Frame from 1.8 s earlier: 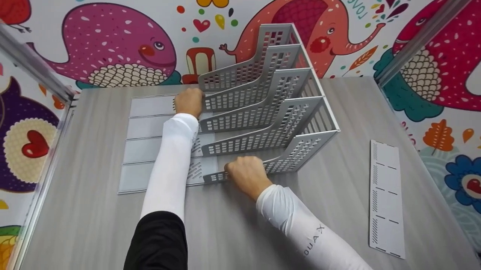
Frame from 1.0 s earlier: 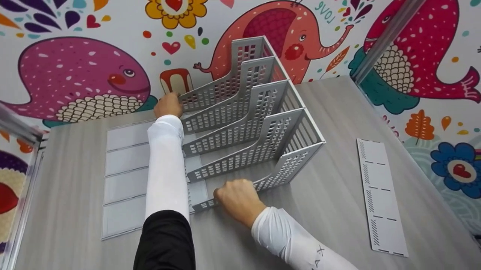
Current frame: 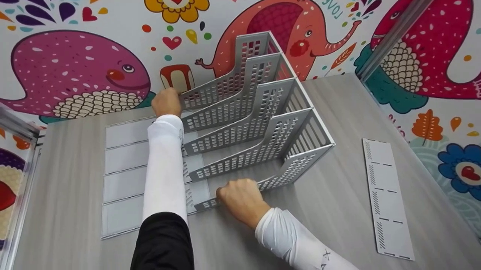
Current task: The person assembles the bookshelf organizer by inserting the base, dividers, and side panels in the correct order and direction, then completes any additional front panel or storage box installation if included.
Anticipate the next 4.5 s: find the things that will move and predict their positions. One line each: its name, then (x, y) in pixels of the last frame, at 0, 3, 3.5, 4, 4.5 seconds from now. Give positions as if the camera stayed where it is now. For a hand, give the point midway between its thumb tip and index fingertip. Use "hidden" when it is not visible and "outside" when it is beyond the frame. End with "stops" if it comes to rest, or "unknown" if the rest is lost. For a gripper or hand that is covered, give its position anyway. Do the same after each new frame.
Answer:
left hand: (178, 100) (190, 204) (199, 216) (189, 208) (193, 185)
right hand: (233, 198) (298, 161) (297, 162) stops

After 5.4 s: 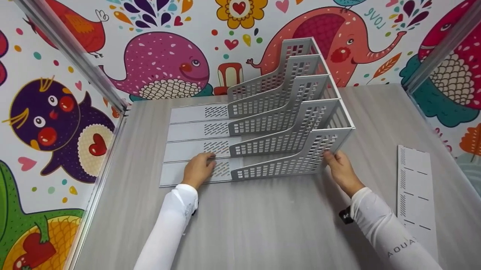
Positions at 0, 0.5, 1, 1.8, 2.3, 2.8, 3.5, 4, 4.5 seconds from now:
left hand: (216, 161) (226, 132) (230, 133) (226, 132) (231, 110) (231, 113) stops

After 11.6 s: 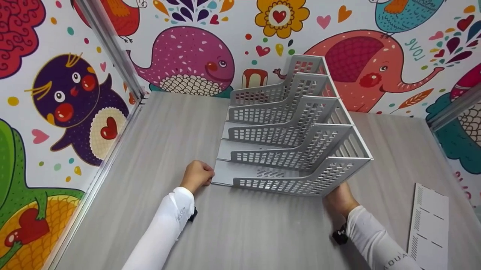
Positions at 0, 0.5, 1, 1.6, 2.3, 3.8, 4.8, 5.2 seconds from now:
gray perforated divider rack: hidden hidden (291, 135) (290, 136) (265, 134) (270, 138) (281, 141) (283, 139)
large gray grooved base panel: (259, 152) (262, 151) (267, 153) (268, 153) (236, 145) (226, 110) (251, 108) (253, 105)
narrow gray front panel: (429, 234) (429, 234) (429, 234) (429, 234) (429, 234) (429, 234) (427, 245) (425, 244)
left hand: (214, 177) (223, 179) (223, 174) (232, 164) (200, 144) (239, 116) (276, 125) (275, 125)

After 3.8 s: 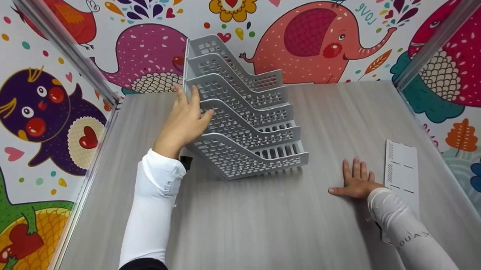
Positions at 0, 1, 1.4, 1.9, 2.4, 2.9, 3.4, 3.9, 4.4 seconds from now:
gray perforated divider rack: (237, 116) (246, 117) stops
large gray grooved base panel: (186, 94) (202, 88) (213, 84) (213, 84) (213, 118) stops
narrow gray front panel: (402, 187) (401, 193) (399, 192) (382, 181) (367, 164) (348, 142) (358, 114) (368, 115) (355, 123)
left hand: (204, 100) (241, 103) (240, 103) (240, 104) (247, 100) (303, 147) (332, 147) (331, 125) (330, 110)
right hand: (338, 178) (394, 180) (392, 180) (376, 171) unknown

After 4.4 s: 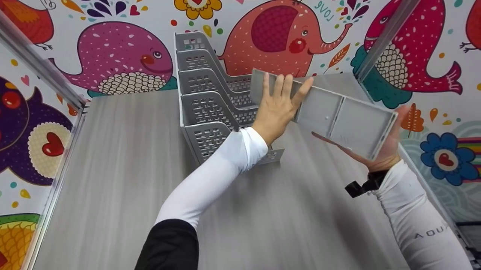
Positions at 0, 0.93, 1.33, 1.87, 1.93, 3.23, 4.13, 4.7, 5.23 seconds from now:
gray perforated divider rack: (222, 109) (222, 109) (222, 109) (222, 109) (222, 109) (218, 118) (219, 117) stops
large gray grooved base panel: (183, 113) (183, 113) (183, 113) (183, 113) (183, 113) (169, 116) (168, 116) (168, 117) (174, 115)
narrow gray front panel: (316, 110) (305, 99) (286, 97) (286, 107) (287, 109) (280, 117) (279, 117) (283, 115) (278, 116)
left hand: (295, 100) (279, 87) (248, 92) unknown
right hand: (370, 94) (307, 104) (292, 94) (291, 99) (292, 101) (286, 108) (283, 109) (289, 107) (282, 108)

